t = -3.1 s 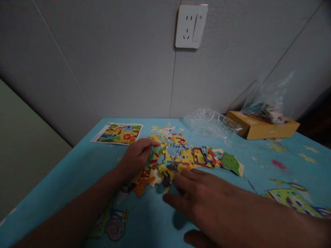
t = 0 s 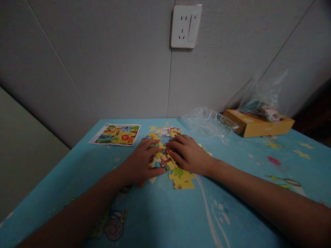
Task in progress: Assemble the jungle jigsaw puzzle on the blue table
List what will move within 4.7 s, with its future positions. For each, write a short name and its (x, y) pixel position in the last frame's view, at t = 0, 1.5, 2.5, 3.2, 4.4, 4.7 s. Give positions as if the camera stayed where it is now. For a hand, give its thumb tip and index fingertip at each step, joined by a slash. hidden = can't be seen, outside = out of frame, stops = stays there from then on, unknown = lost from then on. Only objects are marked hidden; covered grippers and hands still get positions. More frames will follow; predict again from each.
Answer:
pile of colorful jigsaw pieces: (167, 158) (166, 157) (168, 150) (168, 149) (167, 155) (168, 157)
elephant body jigsaw piece: hidden hidden hidden hidden (167, 205) (163, 192)
left hand: (163, 171)/(165, 153) (166, 169)/(162, 141) (146, 138)/(145, 140) (144, 153)/(157, 153) (155, 161)/(157, 145) (161, 180)/(163, 155)
right hand: (170, 153)/(166, 148) (173, 154)/(167, 143) (159, 224)/(142, 204) (158, 203)/(142, 176) (172, 213)/(157, 187) (183, 186)/(176, 156)

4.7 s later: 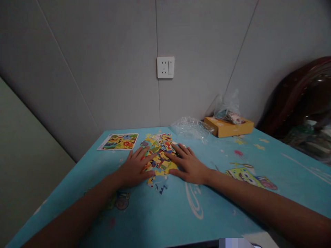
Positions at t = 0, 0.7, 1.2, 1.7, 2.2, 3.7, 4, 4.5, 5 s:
pile of colorful jigsaw pieces: (160, 154) (161, 150) (158, 150) (158, 151) (159, 146) (158, 148) (158, 147) (162, 149) (161, 148)
elephant body jigsaw piece: (158, 185) (158, 185) (155, 180) (155, 181) (158, 180) (157, 178) stops
left hand: (155, 172)/(157, 154) (149, 153)/(154, 151) (141, 148)/(143, 148) (145, 147)/(141, 149) (154, 168)/(162, 162) (156, 191)/(162, 170) (158, 164)/(160, 160) (161, 143)/(158, 147) (149, 144)/(148, 151)
right hand: (170, 173)/(165, 153) (161, 177)/(165, 166) (155, 192)/(160, 177) (159, 186)/(156, 176) (172, 154)/(165, 152) (172, 160)/(163, 153) (172, 161)/(162, 152) (173, 159)/(164, 151) (174, 160)/(163, 148)

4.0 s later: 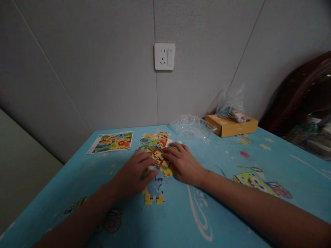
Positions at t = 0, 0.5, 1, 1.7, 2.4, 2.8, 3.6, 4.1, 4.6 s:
elephant body jigsaw piece: (154, 190) (154, 190) (154, 190) (154, 190) (165, 201) (166, 201) (166, 212) stops
elephant head jigsaw piece: hidden hidden (153, 148) (166, 170) (166, 175) (164, 175) (165, 185) stops
left hand: (157, 172)/(159, 166) (159, 145)/(156, 150) (146, 146)/(144, 154) (157, 173)/(151, 173) (159, 210)/(153, 187) (159, 212)/(165, 174) (157, 221)/(161, 196) (149, 167)/(157, 155) (150, 162)/(153, 150)
right hand: (172, 166)/(161, 155) (174, 163)/(163, 154) (174, 164)/(162, 150) (167, 171)/(171, 176) (165, 172)/(165, 172) (162, 170)/(161, 169) (166, 175)/(159, 171) (169, 162)/(166, 154) (179, 148)/(178, 138)

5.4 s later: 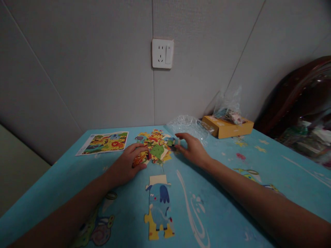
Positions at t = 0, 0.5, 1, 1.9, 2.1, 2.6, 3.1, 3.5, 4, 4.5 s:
green, blue and cream jigsaw piece: hidden (170, 144) (158, 162) (153, 174) (143, 167) (132, 187) (130, 189) stops
red, blue and cream jigsaw piece: hidden hidden hidden hidden hidden hidden (169, 146) (171, 146) (184, 179) (186, 184)
left hand: (146, 162)/(149, 149) (145, 163)/(150, 151) (155, 166)/(154, 163) (150, 164)/(153, 163) (141, 158)/(149, 161) (135, 168)/(134, 175) (133, 162)/(134, 167) (141, 161)/(143, 153) (142, 160)/(142, 155) (140, 161)/(152, 157)
right hand: (175, 146)/(174, 137) (174, 149)/(173, 140) (157, 179)/(160, 151) (157, 192)/(157, 162) (168, 155)/(167, 152) (173, 148)/(168, 143) (172, 151)/(171, 146) (171, 152)/(173, 147) (193, 188)/(185, 182) (164, 173)/(154, 158)

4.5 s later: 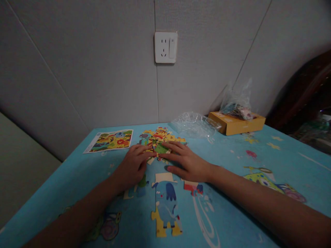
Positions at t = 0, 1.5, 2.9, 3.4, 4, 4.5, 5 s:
left hand: (145, 159)/(157, 155) (151, 150)/(155, 143) (152, 150)/(152, 139) (140, 136)/(140, 130) (139, 135)/(140, 129) (149, 139)/(148, 132) (148, 145)/(151, 137)
right hand: (169, 170)/(160, 156) (169, 147)/(166, 140) (167, 146)/(163, 142) (167, 146)/(163, 142) (168, 144)/(164, 141) (169, 143)/(167, 137) (174, 140)/(170, 134)

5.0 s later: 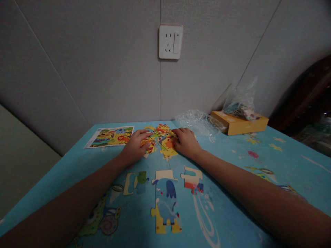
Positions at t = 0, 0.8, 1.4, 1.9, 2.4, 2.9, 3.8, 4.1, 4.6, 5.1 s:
left hand: (148, 142)/(152, 134) (155, 148)/(156, 136) (155, 148)/(156, 135) (154, 149)/(156, 136) (148, 135)/(146, 129) (156, 149)/(153, 133) (152, 145)/(154, 136) (151, 144)/(154, 136) (145, 135)/(145, 127) (147, 138)/(142, 134)
right hand: (175, 138)/(172, 132) (162, 144)/(161, 133) (167, 149)/(159, 143) (162, 149)/(160, 136) (171, 134)/(174, 133) (160, 149)/(161, 142) (164, 146)/(165, 141) (167, 149)/(164, 147) (163, 149)/(159, 142) (162, 149)/(159, 142)

